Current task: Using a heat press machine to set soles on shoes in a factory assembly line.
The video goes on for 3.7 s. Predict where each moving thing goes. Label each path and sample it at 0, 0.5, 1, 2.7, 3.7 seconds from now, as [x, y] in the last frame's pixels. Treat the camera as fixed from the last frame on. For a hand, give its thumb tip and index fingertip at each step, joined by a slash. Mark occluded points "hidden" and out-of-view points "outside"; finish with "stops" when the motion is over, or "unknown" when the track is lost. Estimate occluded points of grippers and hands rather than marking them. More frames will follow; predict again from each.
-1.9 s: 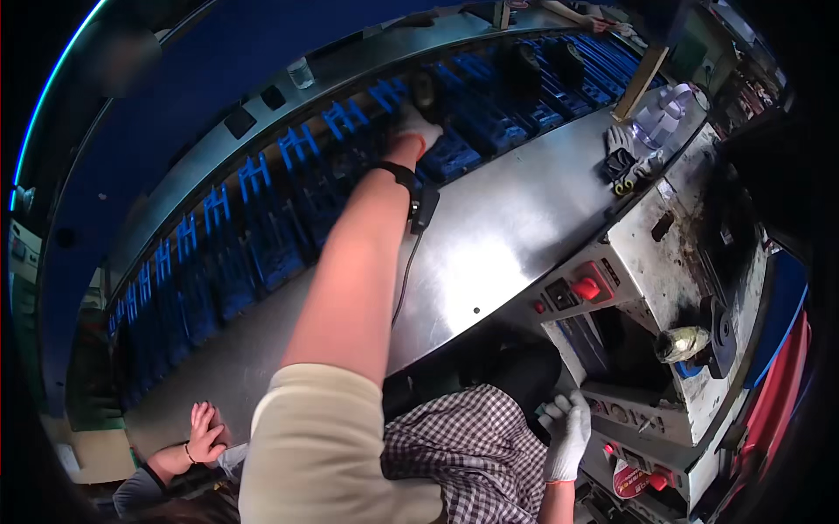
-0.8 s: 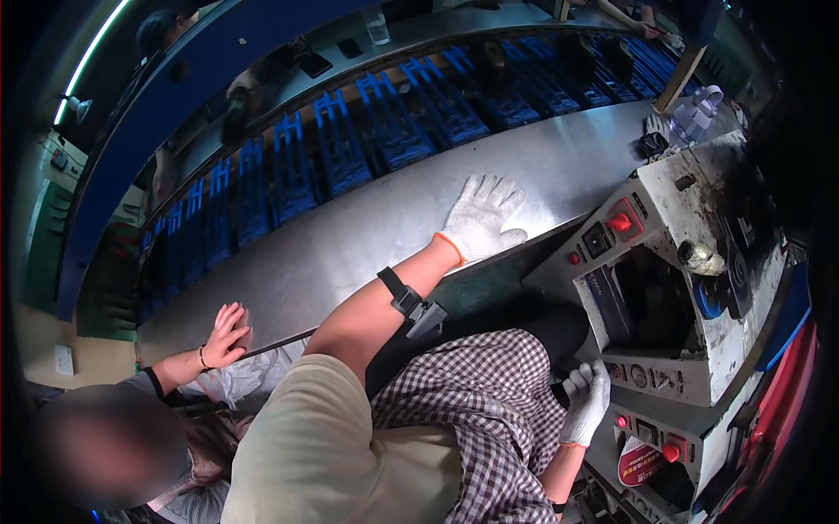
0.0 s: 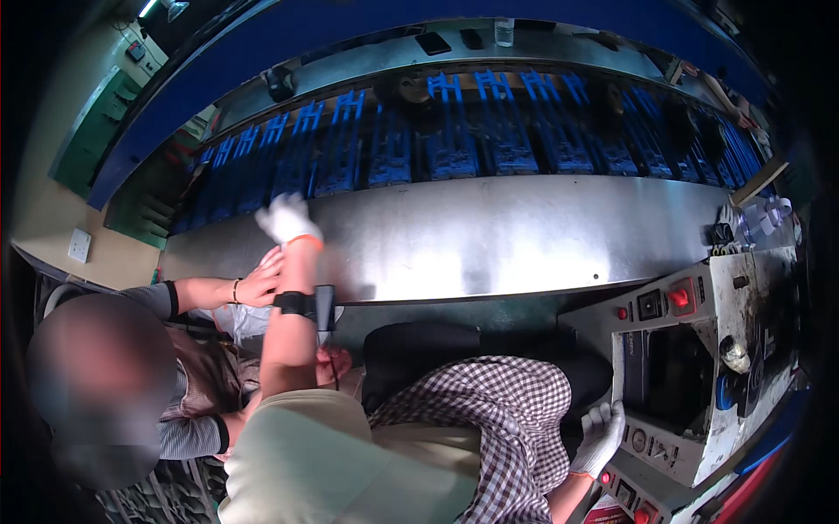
black leather shoe on a last: [408, 96] [398, 94] [422, 108] [789, 332] hidden
cam latch with tape-wrapped handle: [739, 356] [739, 356] [739, 356] [739, 356] [742, 418]
left hand: [272, 198]/[269, 200] [410, 93]/[394, 103] [408, 111]/[415, 114] unknown
right hand: [620, 410]/[615, 400] [628, 416]/[625, 404] [627, 424]/[622, 412] [785, 322]/[787, 337] [717, 460]/[727, 422]

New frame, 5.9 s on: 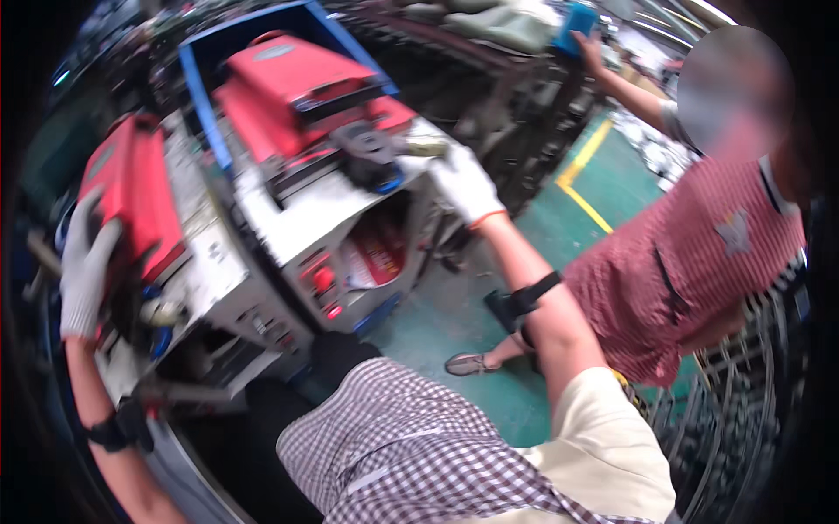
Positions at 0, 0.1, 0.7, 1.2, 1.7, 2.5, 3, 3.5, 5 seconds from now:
black leather shoe on a last: hidden hidden hidden [309, 115] [306, 101] [218, 459] [210, 462] [201, 478] [101, 468]
red press lid with black handle: [299, 94] [299, 94] [305, 91] [381, 12] outside [308, 12] stops
cam latch with tape-wrapped handle: [397, 144] [401, 146] [378, 157] [377, 170] stops
left hand: [111, 232]/[106, 200] [156, 213]/[154, 160] [327, 132]/[341, 88] [305, 39]/[286, 6] [255, 1]/outside [188, 468]/[138, 421] [164, 470]/[166, 434] [222, 488]/[214, 463] [107, 458]/[115, 486]
right hand: [437, 164]/[435, 154] [457, 151]/[456, 138] [378, 197]/[387, 160] [318, 108]/[335, 89] [318, 54]/[321, 73] [323, 379]/[295, 399] [249, 396]/[243, 439] [224, 437]/[217, 442] [314, 357]/[312, 354]

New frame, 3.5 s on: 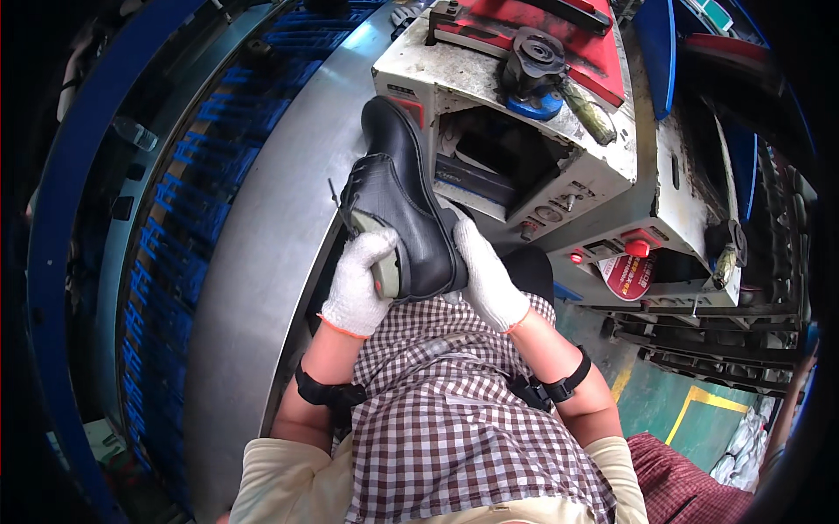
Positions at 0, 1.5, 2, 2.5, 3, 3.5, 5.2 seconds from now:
black leather shoe on a last: [405, 210] [236, 84] [242, 72] stops
left hand: [381, 234]/[397, 210] [252, 86]/[222, 106] [332, 258]/[339, 206] [162, 223]/[156, 234] [287, 141]/[285, 114] [423, 117]/[416, 76] [265, 193]/[243, 179]
right hand: [459, 217]/[423, 205] [534, 260]/[527, 255] [454, 332]/[454, 336] [495, 256]/[488, 251] [577, 217]/[574, 191] [560, 90]/[564, 69] [556, 88]/[566, 72]

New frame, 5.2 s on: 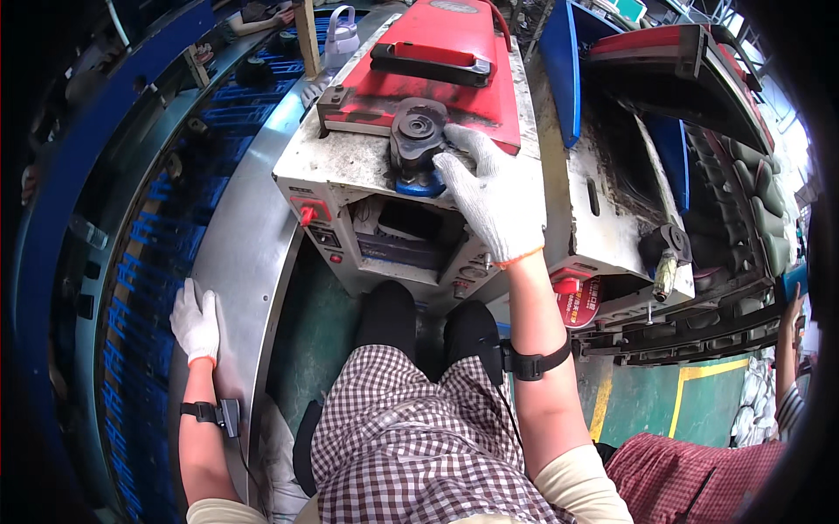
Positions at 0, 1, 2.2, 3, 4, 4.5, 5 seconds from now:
black leather shoe on a last: hidden hidden [681, 207] [622, 134] [649, 175] hidden hidden
red press lid with black handle: [682, 79] [682, 79] [682, 79] [689, 83] [679, 148] [637, 136] [640, 136]
left hand: [208, 294]/[187, 280] [129, 331]/[112, 338] [626, 206]/[616, 172] [754, 76]/[733, 46] [715, 136]/[730, 99] [643, 188]/[691, 179] [635, 194]/[684, 183]
right hand: [442, 158]/[455, 134] [465, 153]/[467, 132] [722, 216]/[680, 168] [619, 151]/[624, 127] [663, 193]/[664, 169] [634, 288]/[647, 264] [699, 245]/[712, 227]

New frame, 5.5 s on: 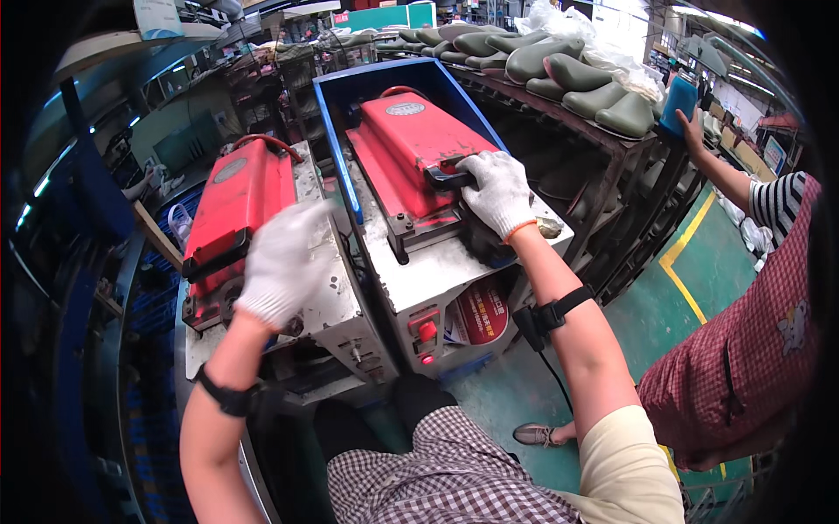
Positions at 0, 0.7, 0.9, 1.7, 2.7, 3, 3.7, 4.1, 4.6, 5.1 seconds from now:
left hand: [321, 246]/[322, 210] [253, 257]/[235, 253] [250, 256]/[233, 250] [244, 252]/[232, 250] stops

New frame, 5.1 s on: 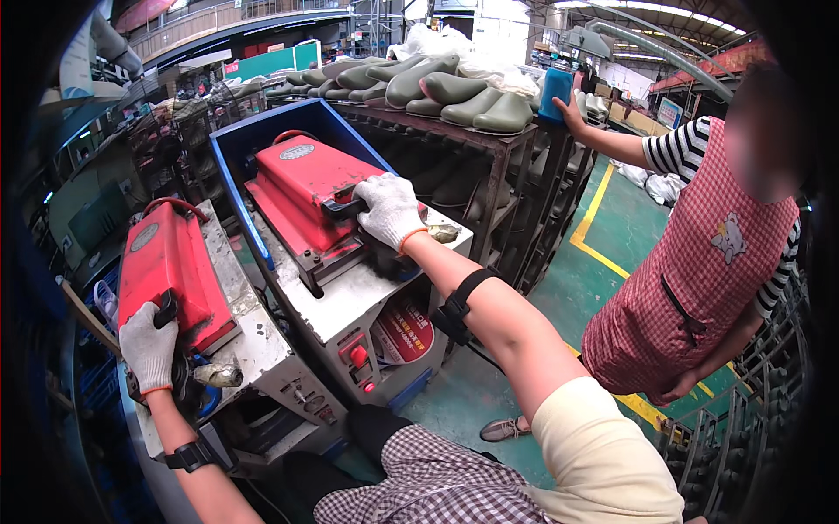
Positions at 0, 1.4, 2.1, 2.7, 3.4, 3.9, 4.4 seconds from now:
red press lid with black handle: [168, 278] [168, 278] [168, 278] [168, 278] [163, 284] [144, 256] [115, 215]
cam latch with tape-wrapped handle: [201, 373] [201, 373] [201, 373] [201, 373] [181, 400] [175, 403] [175, 403]
left hand: [169, 319]/[157, 317] [171, 317]/[161, 316] [171, 315]/[163, 318] [175, 312]/[165, 314] [173, 316]/[168, 310] [119, 243]/[113, 211] [91, 237]/[67, 198]
right hand: [362, 209]/[361, 201] [363, 208]/[363, 199] [363, 206]/[364, 198] [363, 197]/[358, 181] [185, 437]/[171, 402] [193, 374]/[180, 367] [156, 325]/[161, 279]

